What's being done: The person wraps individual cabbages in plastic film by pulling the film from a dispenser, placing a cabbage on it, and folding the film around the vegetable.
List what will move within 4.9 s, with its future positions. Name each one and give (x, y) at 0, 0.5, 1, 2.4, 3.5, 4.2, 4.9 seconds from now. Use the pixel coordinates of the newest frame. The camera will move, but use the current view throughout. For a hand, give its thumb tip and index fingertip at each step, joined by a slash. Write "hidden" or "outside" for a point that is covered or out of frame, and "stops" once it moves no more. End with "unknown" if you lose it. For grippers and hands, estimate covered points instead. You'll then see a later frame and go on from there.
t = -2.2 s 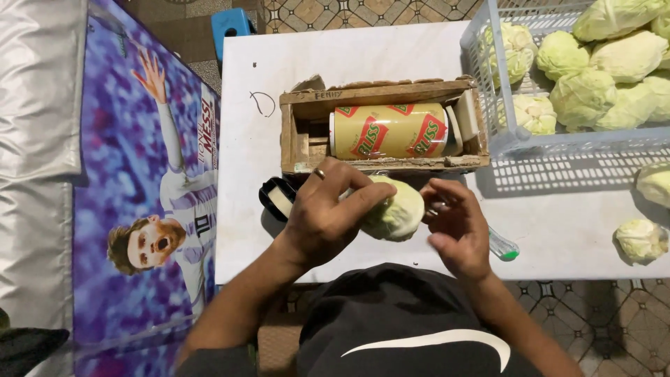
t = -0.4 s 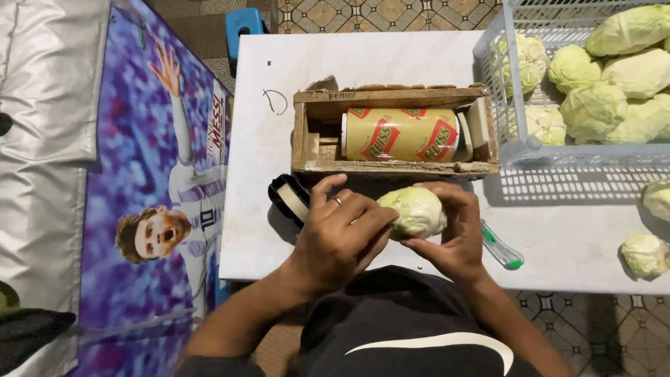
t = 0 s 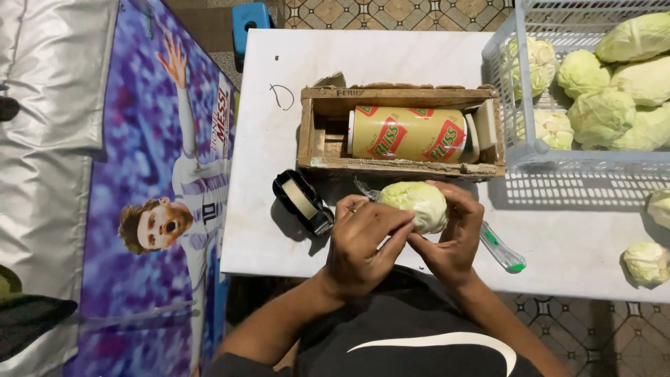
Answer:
small film-wrapped cabbage: (415, 206) (410, 216) (358, 244) (262, 160) (272, 159) (334, 166) (334, 171)
left hand: (415, 222)/(416, 215) (394, 208)/(396, 202) (339, 247)/(383, 184) (274, 164)/(238, 165) (285, 168)/(236, 148) (341, 187)/(306, 142) (346, 184)/(312, 148)
right hand: (398, 230)/(445, 196) (395, 242)/(438, 201) (365, 274)/(358, 219) (322, 231)/(329, 239) (332, 217)/(318, 203) (359, 182)/(343, 145) (361, 188)/(352, 153)

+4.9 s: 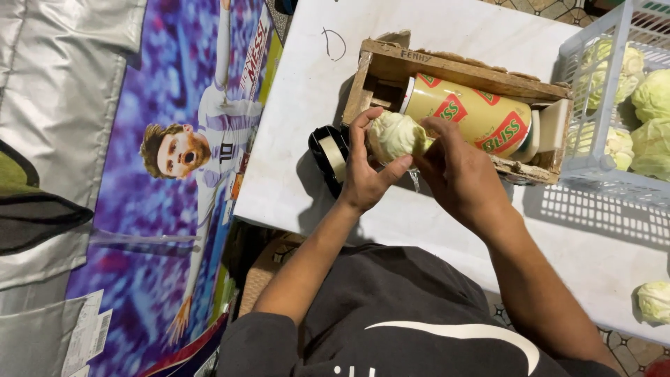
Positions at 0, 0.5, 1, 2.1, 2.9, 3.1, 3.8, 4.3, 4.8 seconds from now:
small film-wrapped cabbage: (397, 138) (399, 150) (408, 160) (425, 172) (480, 198) (472, 211) (458, 229) (466, 236) (464, 250)
left hand: (408, 155)/(377, 107) (401, 165)/(381, 116) (409, 178)/(392, 126) (413, 156)/(425, 138) (444, 193)/(428, 211) (453, 192)/(453, 172) (467, 191)/(468, 194) (470, 198)/(483, 196) (473, 225)/(482, 218)
right hand: (421, 163)/(425, 123) (425, 172)/(423, 143) (432, 169)/(434, 159) (444, 164)/(454, 142) (479, 261)/(475, 156) (478, 264)/(467, 163) (468, 273)/(436, 196) (475, 279)/(442, 201) (484, 285)/(431, 211)

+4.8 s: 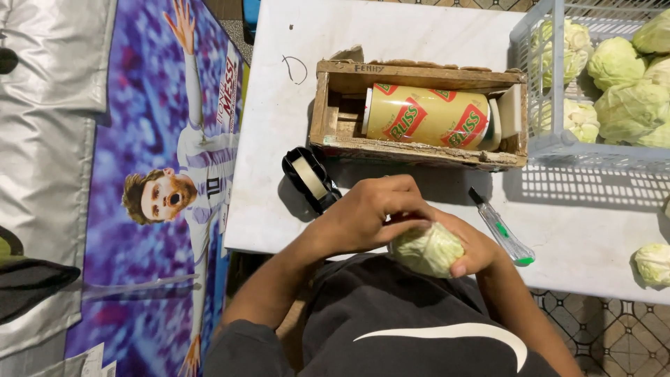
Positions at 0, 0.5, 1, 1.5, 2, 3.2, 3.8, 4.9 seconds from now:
small film-wrapped cabbage: (427, 248) (431, 233) (430, 235) (425, 238) (429, 238) (443, 239) (471, 233) (463, 244)
left hand: (427, 224)/(435, 215) (424, 205)/(433, 199) (422, 229)/(413, 224) (416, 207)/(414, 204) (423, 196)/(424, 204) (435, 198)/(447, 196) (441, 216)/(458, 211) (458, 197)/(468, 197)
right hand: (452, 280)/(397, 214) (424, 272)/(419, 198) (409, 271)/(416, 199) (406, 270)/(414, 202) (412, 275)/(425, 196) (454, 288)/(433, 208) (521, 213)/(454, 197) (505, 288)/(493, 196)

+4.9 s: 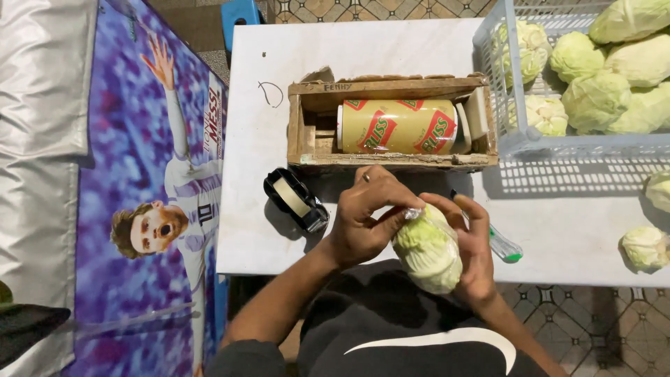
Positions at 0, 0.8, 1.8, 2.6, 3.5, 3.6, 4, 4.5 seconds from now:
small film-wrapped cabbage: (428, 249) (426, 252) (428, 250) (412, 234) (337, 208) (293, 185) (245, 167) (257, 164)
left hand: (415, 205)/(423, 204) (411, 219)/(418, 215) (395, 235)/(410, 239) (403, 224)/(382, 209) (328, 199)/(336, 180) (273, 181)/(283, 172) (249, 164)/(219, 159) (274, 160)/(228, 154)
right hand: (473, 289)/(459, 199) (475, 217)/(446, 196) (473, 255)/(443, 208) (419, 275)/(442, 248) (347, 256)/(364, 217) (343, 232)/(348, 197) (309, 221)/(314, 214) (311, 221)/(312, 220)

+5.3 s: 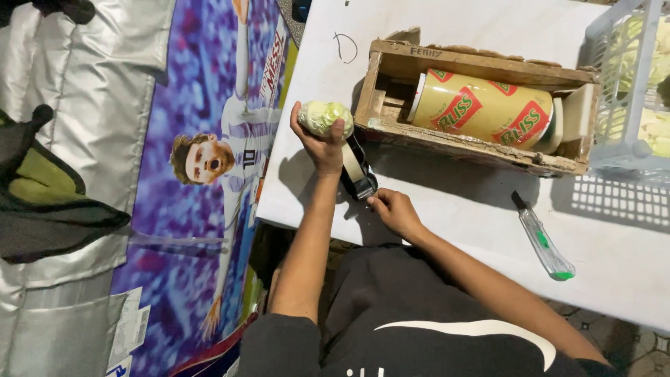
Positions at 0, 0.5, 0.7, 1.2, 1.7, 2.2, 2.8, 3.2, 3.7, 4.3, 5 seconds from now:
small film-wrapped cabbage: (326, 120) (325, 121) (359, 130) (413, 153) (418, 155) (421, 165) (438, 183) (445, 194) (474, 193) (638, 231) outside
left hand: (344, 118)/(297, 103) (326, 112)/(301, 101) (361, 130)/(331, 100) (428, 162)/(390, 114) (432, 192)/(394, 122) (428, 173)/(400, 130) (448, 198)/(423, 148) (446, 200)/(428, 158) (462, 182)/(457, 150) (644, 226)/(630, 180) outside
right hand: (369, 198)/(372, 206) (385, 199)/(381, 195) (406, 186)/(395, 178) (444, 187)/(442, 146) (440, 180)/(445, 145) (441, 182)/(449, 150) (455, 197)/(464, 177) (459, 218)/(472, 189) (502, 206)/(504, 189) (669, 263)/(620, 228) outside

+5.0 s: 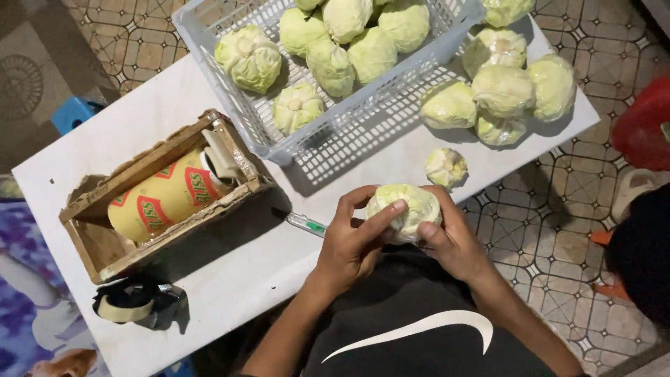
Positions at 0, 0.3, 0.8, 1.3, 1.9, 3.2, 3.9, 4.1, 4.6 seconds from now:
small film-wrapped cabbage: (404, 213) (417, 205) (370, 210) (316, 245) (244, 300) (156, 350) (142, 326) (141, 322) (143, 311)
left hand: (390, 232)/(400, 204) (413, 235)/(422, 221) (371, 239)/(324, 182) (310, 264)/(279, 236) (210, 321)/(208, 316) (111, 375)/(124, 355) (107, 346)/(93, 343) (93, 336)/(95, 322) (83, 334)/(92, 324)
right hand: (424, 222)/(411, 196) (440, 217)/(421, 185) (411, 220)/(375, 181) (344, 232)/(300, 212) (290, 326)/(253, 252) (185, 372)/(171, 297) (164, 346)/(163, 272) (163, 341)/(164, 268) (171, 323)/(176, 252)

